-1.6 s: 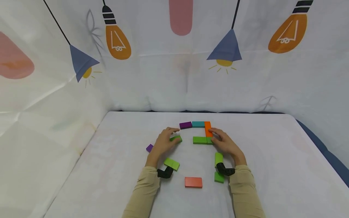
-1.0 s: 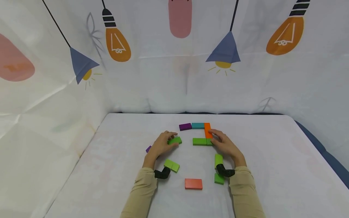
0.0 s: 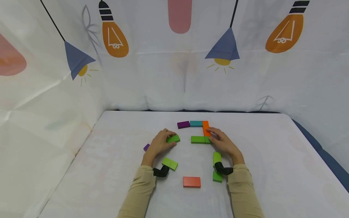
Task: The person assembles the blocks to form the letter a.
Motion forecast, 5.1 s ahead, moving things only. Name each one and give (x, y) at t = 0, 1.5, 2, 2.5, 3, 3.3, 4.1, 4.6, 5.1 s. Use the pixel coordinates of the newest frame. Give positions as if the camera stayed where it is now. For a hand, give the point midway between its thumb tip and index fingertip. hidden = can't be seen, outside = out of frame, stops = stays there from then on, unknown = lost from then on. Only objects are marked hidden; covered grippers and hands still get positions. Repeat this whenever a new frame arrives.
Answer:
green rectangular block: (173, 139) (175, 139) (177, 140) (179, 140) (181, 140) (182, 140) (184, 140) stops
left hand: (176, 140) (179, 140) (181, 140) (182, 141) (183, 140) (185, 141) (187, 140) stops

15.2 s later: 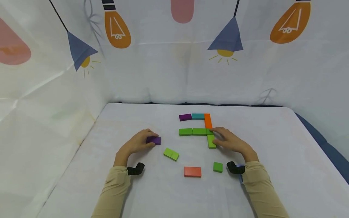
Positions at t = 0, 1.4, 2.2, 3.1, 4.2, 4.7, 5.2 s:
violet rectangular block: (154, 140) (162, 141) (166, 140) (173, 140) (175, 140) stops
left hand: (156, 142) (163, 137) (166, 137) (173, 138) stops

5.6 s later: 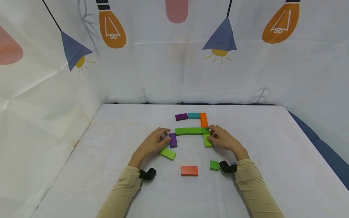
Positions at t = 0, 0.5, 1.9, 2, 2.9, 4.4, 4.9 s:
lime green rectangular block: (168, 154) (168, 154) (168, 154) (168, 154) (169, 155) (179, 151) (179, 152)
red-orange rectangular block: (189, 171) (189, 171) (189, 170) (189, 170) (191, 169) (197, 160) (197, 154)
left hand: (171, 136) (167, 149) (169, 158) (170, 158) (173, 160) (184, 156) (184, 157)
right hand: (208, 134) (209, 134) (185, 172) (185, 174) (188, 172) (195, 162) (196, 156)

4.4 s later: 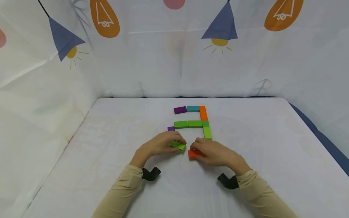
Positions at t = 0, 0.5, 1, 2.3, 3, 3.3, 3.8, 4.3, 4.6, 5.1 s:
red-orange rectangular block: (196, 154) (196, 148) (196, 147) (195, 146) (195, 146) (195, 146) (194, 146) (195, 145) stops
left hand: (183, 151) (183, 151) (173, 132) (172, 131) (175, 146) (176, 146) (176, 146) (176, 145) (176, 145) (177, 139)
right hand: (194, 157) (195, 150) (194, 149) (194, 148) (194, 147) (194, 147) (193, 148) (193, 147) (194, 146) (213, 148)

